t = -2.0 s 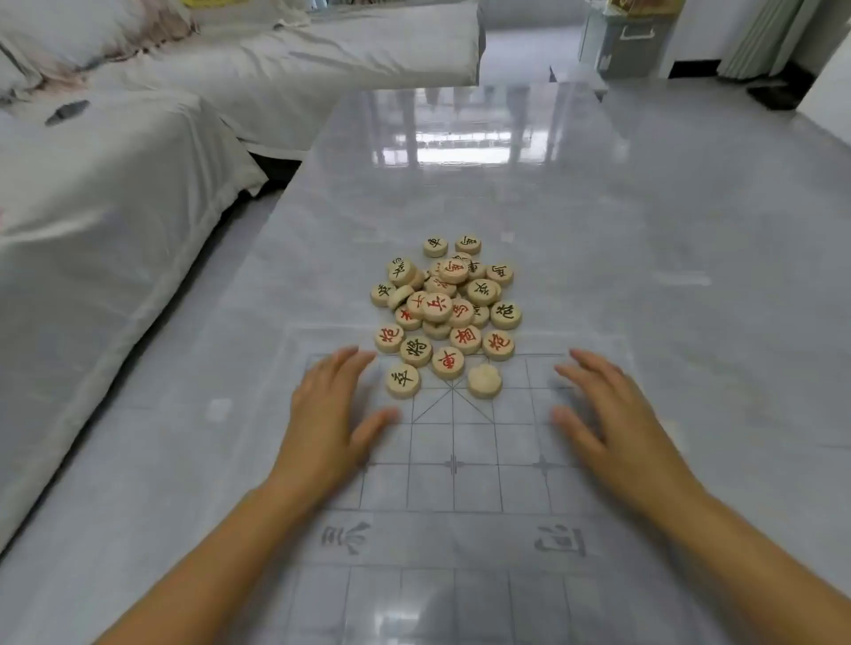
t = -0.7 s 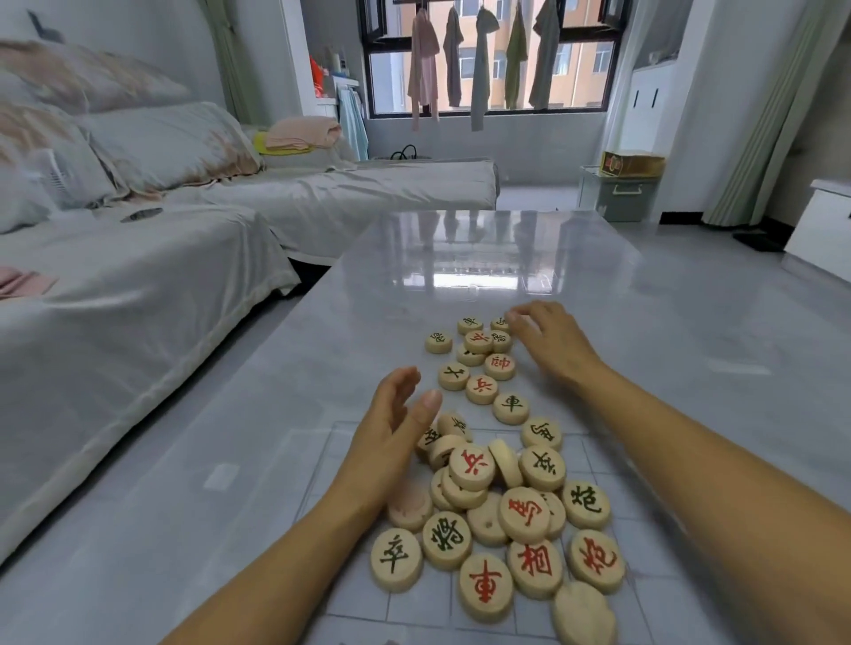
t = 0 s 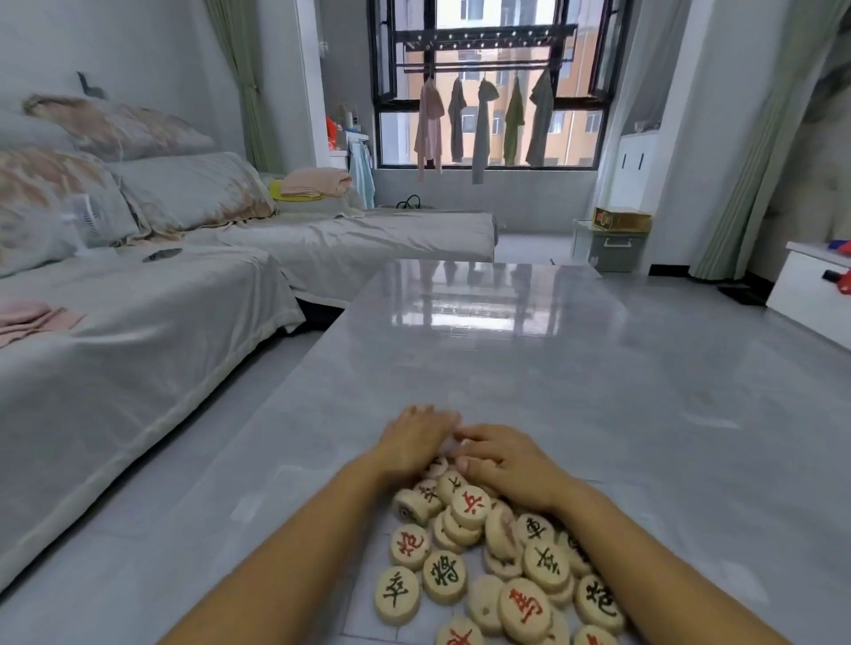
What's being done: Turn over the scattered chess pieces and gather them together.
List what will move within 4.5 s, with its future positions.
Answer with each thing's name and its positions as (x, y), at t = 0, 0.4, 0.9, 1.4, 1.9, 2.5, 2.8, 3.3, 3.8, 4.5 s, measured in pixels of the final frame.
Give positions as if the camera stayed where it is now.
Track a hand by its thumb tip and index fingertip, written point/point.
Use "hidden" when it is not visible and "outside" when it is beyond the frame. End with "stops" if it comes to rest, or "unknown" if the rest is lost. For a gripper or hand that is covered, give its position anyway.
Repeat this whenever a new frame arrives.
red cannon piece 炮: (546, 456) (546, 456) outside hidden hidden hidden hidden hidden hidden outside
red horse piece 馬: (524, 608) (524, 608) (524, 608) (524, 608) (524, 608) (524, 608) outside outside outside outside
black soldier piece 卒: (396, 593) outside outside outside outside outside stops
black general piece 將: (444, 575) outside hidden hidden hidden hidden outside stops
black chariot piece 車: (535, 531) outside outside outside stops
left hand: (462, 414)/(450, 412) (505, 567)/(498, 527) outside outside outside outside outside outside outside outside
right hand: (455, 457)/(441, 450) (492, 579)/(464, 541) outside outside outside outside outside outside outside outside

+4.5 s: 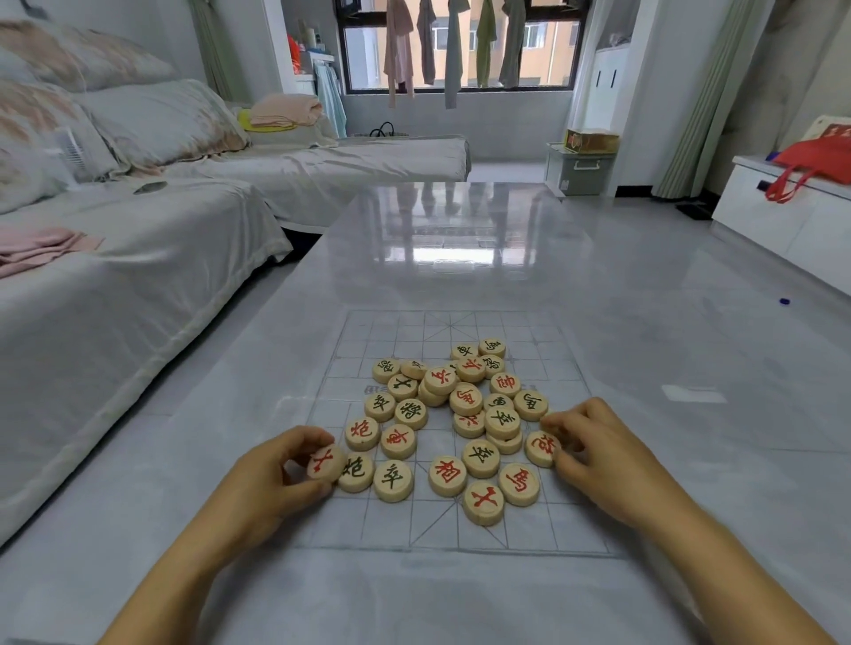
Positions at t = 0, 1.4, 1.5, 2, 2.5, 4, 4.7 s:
red general piece 帥: (505, 384) (505, 384) (505, 384) (505, 384) (505, 384) (506, 383) (527, 387)
red chariot piece 車: (398, 440) hidden hidden hidden hidden (381, 433) (366, 453)
red horse piece 馬: (465, 398) (444, 451) (443, 455) (438, 477) stops
red soldier piece 兵: hidden hidden hidden (425, 452) (443, 433) stops
black soldier piece 卒: (501, 420) (604, 423) (606, 430) hidden hidden hidden (594, 447)
left hand: (332, 481)/(340, 440) (457, 446)/(472, 417) (454, 462)/(470, 423) (434, 460)/(439, 410) (442, 432)/(445, 411) (401, 431)/(408, 401) (372, 408)/(378, 391)
right hand: (547, 437)/(534, 407) (587, 408)/(589, 386) (586, 418)/(588, 398) (548, 410)/(545, 373) (521, 433)/(508, 409) (500, 374)/(493, 346) (421, 365)/(417, 349)

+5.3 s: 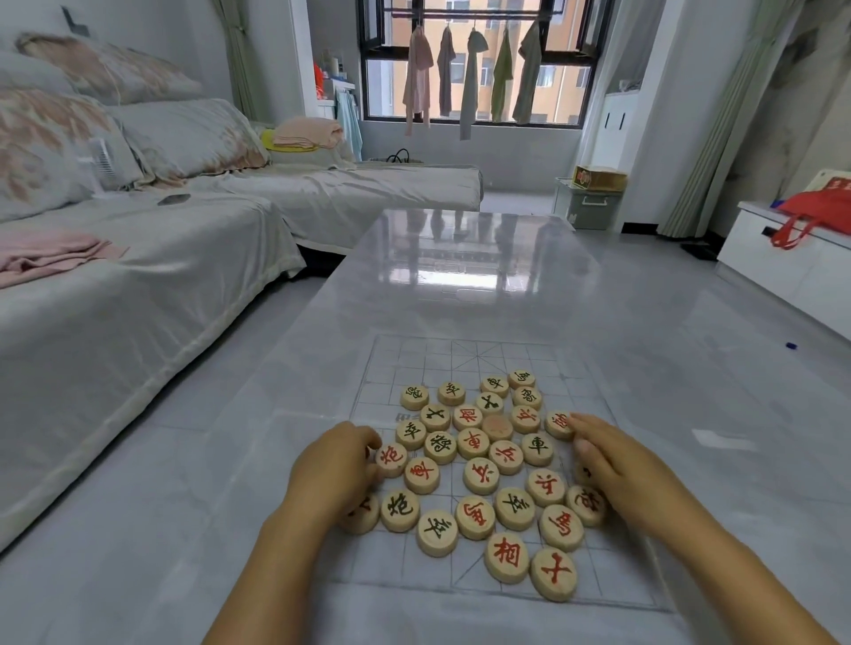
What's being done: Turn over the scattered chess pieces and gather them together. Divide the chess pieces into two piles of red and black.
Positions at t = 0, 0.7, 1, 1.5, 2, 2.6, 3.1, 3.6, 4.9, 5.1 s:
red advisor piece 士: (359, 512) (362, 512) (363, 511) hidden hidden (323, 518) stops
red cannon piece 炮: (585, 503) (585, 503) (585, 503) (585, 503) (585, 503) (585, 503) (591, 494) (594, 559) hidden hidden
red cannon piece 炮: (390, 459) (372, 477) (362, 486) stops
red horse piece 馬: (560, 525) (560, 525) (560, 525) (560, 525) (560, 525) (560, 525) (559, 553) (558, 583) hidden hidden
red soldier piece 兵: (497, 426) (497, 426) (497, 426) (497, 426) (497, 426) (497, 426) (497, 426) (497, 426) (513, 431) (516, 432)
black soldier piece 卒: (437, 532) (437, 532) (437, 532) (451, 557) (465, 582) (635, 568) (637, 513) (617, 477) hidden hidden
black cannon piece 炮: hidden hidden (593, 474) (593, 474) (593, 474) (593, 474) (590, 463) (575, 439) (571, 430) (570, 428)
black soldier piece 卒: (635, 491) (635, 491) (635, 491) (635, 491) (635, 491) (635, 491) (619, 485) (607, 451) hidden hidden
black soldier piece 卒: (515, 507) (515, 507) (515, 507) (515, 507) (515, 507) (513, 505) (511, 503) (499, 522) hidden hidden
black horse piece 馬: (600, 449) (600, 449) (600, 449) (600, 449) (600, 449) (600, 449) (600, 449) (618, 433) (608, 409) (608, 409)
left hand: (381, 457)/(380, 430) (424, 525)/(425, 494) (377, 513)/(386, 479) (369, 488)/(381, 441) (406, 530)/(423, 467) (547, 550)/(543, 509) (649, 579)/(617, 470) (618, 618)/(583, 579) (581, 531)/(556, 439) (585, 526)/(548, 447)
right hand: (573, 436)/(557, 407) (590, 549)/(527, 450) (485, 536)/(459, 504) (395, 575)/(403, 575) outside/(472, 603) outside/(623, 553) (629, 584)/(632, 559) (651, 567)/(597, 461) (579, 469)/(543, 416) (569, 478)/(524, 421)

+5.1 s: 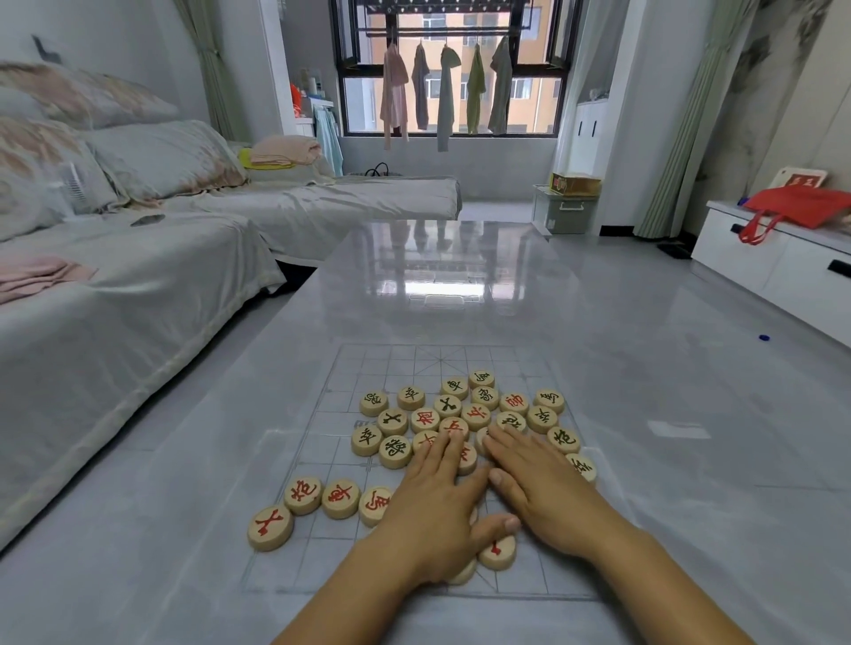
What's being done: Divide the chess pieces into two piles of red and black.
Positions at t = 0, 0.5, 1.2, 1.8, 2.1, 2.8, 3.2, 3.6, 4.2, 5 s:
red general piece 帥: (515, 403) (514, 392) hidden hidden hidden (491, 478) stops
red chariot piece 車: (340, 499) (340, 499) (340, 499) (340, 499) (340, 499) (325, 495) (328, 494) (335, 469) (342, 460) hidden
red horse piece 馬: hidden hidden hidden hidden hidden (395, 595) hidden hidden hidden (394, 514)
red horse piece 馬: (376, 504) (376, 504) hidden hidden hidden hidden hidden hidden hidden (371, 450)
red elephant piece 相: (424, 420) (424, 420) (424, 420) (424, 420) (424, 420) (424, 420) (424, 420) (424, 420) (430, 401) (427, 391)
red chariot piece 車: hidden hidden hidden hidden hidden (390, 473) (393, 471) (401, 451) (404, 445) (395, 427)
red soldier piece 兵: (453, 428) (436, 444) stops
black cannon piece 炮: (512, 423) (519, 416) (529, 408) (529, 408) (529, 408) (529, 408) hidden hidden hidden hidden
black chariot piece 車: (493, 440) (509, 435) (530, 428) (530, 428) (530, 428) (530, 428) hidden hidden hidden hidden
black advisor piece 士: (392, 422) (392, 422) (392, 422) (392, 422) (386, 418) (436, 395) (436, 395) hidden hidden hidden
black advisor piece 士: (448, 406) (448, 406) (448, 406) (448, 406) (448, 406) (448, 406) (448, 406) (433, 370) hidden hidden
black soldier piece 卒: (366, 439) (366, 439) (366, 439) (366, 439) (356, 433) (410, 399) (410, 399) (410, 399) hidden hidden
black chariot piece 車: (455, 387) (455, 387) (455, 387) (455, 387) (455, 387) (455, 387) (452, 379) (421, 354) hidden hidden
black horse piece 馬: (481, 380) (481, 380) (481, 380) (481, 380) (481, 380) (481, 380) (481, 380) (455, 341) hidden hidden
black elephant piece 象: (485, 396) (485, 396) (485, 396) (485, 396) (485, 396) (485, 396) (476, 392) (446, 354) hidden hidden
left hand: (521, 518)/(499, 444) (501, 537)/(491, 474) (477, 532)/(458, 450) (463, 539)/(456, 462) (462, 551)/(464, 469) (436, 635)/(400, 489) (475, 565)/(440, 456) (468, 522)/(438, 435) (467, 528)/(442, 473) (388, 494)/(369, 419)
right hand: (505, 471)/(477, 420) (510, 419)/(514, 382) (439, 446)/(445, 412) (409, 449)/(397, 425) (361, 449)/(346, 433) (581, 501)/(579, 426) (471, 423)/(484, 385) (432, 377)/(448, 349) (410, 345)/(408, 333) (427, 401)/(432, 391)

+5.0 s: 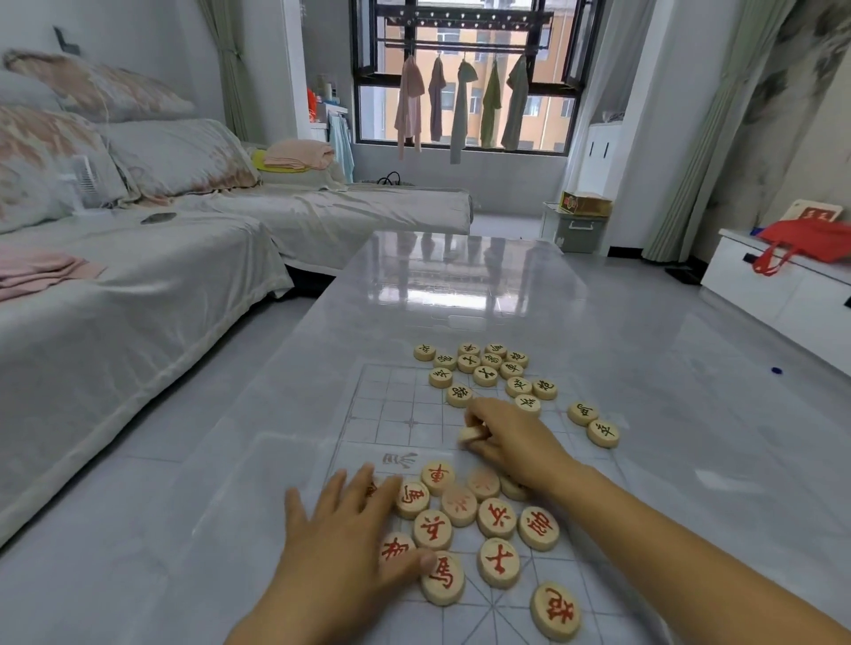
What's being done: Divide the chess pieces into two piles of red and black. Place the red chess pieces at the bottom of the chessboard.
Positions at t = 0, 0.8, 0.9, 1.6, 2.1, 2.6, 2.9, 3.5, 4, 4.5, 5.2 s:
red general piece 帥: (539, 527) (539, 527) (539, 527) (531, 505) (531, 447) (535, 449) (535, 449) (535, 449) (508, 542) (506, 631) outside
red advisor piece 士: (499, 561) (499, 561) (499, 561) (509, 570) (516, 486) stops
red advisor piece 士: hidden hidden hidden hidden hidden (409, 498) (389, 479) (395, 473) stops
red elephant piece 相: (396, 551) (410, 554) (412, 548) (421, 558) (449, 488) stops
red cannon piece 炮: (556, 610) (556, 610) (556, 610) (549, 597) (552, 547) (555, 513) (554, 507) stops
red chariot piece 車: hidden hidden hidden (395, 475) (417, 427) stops
red horse piece 馬: (441, 577) (458, 560) (460, 559) (463, 559) (480, 477) stops
red horse piece 馬: (411, 497) hidden hidden (428, 487) (447, 433) stops
red elephant piece 相: (473, 434) (473, 452) (473, 452) (473, 452) (500, 414) stops
red chariot piece 車: (437, 476) (437, 476) (437, 476) (451, 467) (471, 421) stops
red soldier piece 兵: (432, 529) (435, 523) (438, 521) (440, 521) (450, 456) stops
red soldier piece 兵: (497, 516) (497, 516) (497, 516) (502, 525) (506, 458) stops
red soldier piece 兵: (459, 503) (459, 503) (459, 503) (464, 497) (475, 444) stops
red soldier piece 兵: (483, 483) (483, 483) (483, 483) (498, 490) (504, 432) stops
red soldier piece 兵: (515, 487) (515, 487) (515, 487) (528, 477) (528, 425) stops
left hand: (446, 563)/(406, 458) (478, 578)/(429, 456) (474, 567)/(430, 444) (460, 597)/(409, 459) (482, 501)/(424, 412) (427, 513)/(394, 457) (406, 466)/(397, 439) (420, 492)/(405, 427) (411, 531)/(406, 452) (439, 530)/(438, 486) (418, 517)/(412, 480)
right hand: (464, 437)/(469, 427) (510, 407)/(528, 381) (513, 403)/(529, 377) (508, 601)/(497, 484) (513, 504)/(502, 429) (551, 516)/(559, 465) (552, 511)/(550, 474) (539, 456)/(546, 430) (502, 549)/(501, 513) outside/(493, 575) outside/(483, 611)

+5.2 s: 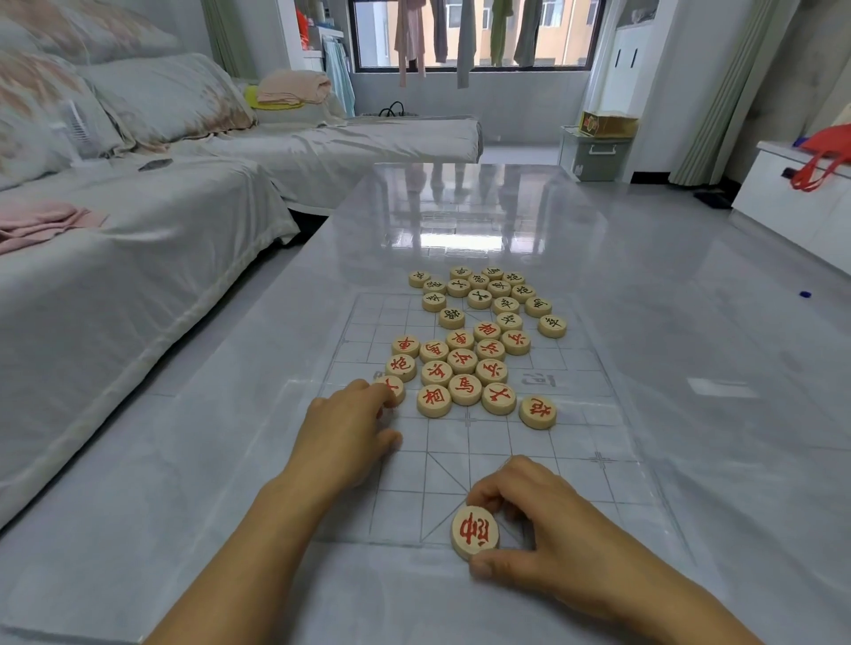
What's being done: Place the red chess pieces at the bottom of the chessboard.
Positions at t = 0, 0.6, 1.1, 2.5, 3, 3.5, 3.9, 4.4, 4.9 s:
red advisor piece 士: (499, 398) (496, 407) (534, 470) (533, 536) stops
red advisor piece 士: (390, 390) (390, 390) (384, 446) (403, 512) (411, 528) (419, 531) stops
red cannon piece 炮: (537, 411) (537, 411) (537, 411) (537, 411) (537, 411) (537, 411) (537, 411) (538, 412) (555, 413)
left hand: (402, 422)/(398, 391) (385, 380)/(396, 354) (396, 453)/(383, 417) (408, 534)/(435, 491) (432, 549)/(431, 501) (436, 552)/(443, 501) (436, 551)/(444, 499) (402, 423)/(396, 392) (436, 415)/(446, 379)
right hand: (459, 553)/(454, 492) (502, 456)/(492, 421) (529, 502)/(516, 470) (514, 561)/(518, 513) (512, 561)/(516, 514) (512, 565)/(516, 517) (513, 561)/(515, 512) (547, 436)/(537, 416) (558, 412)/(538, 379)

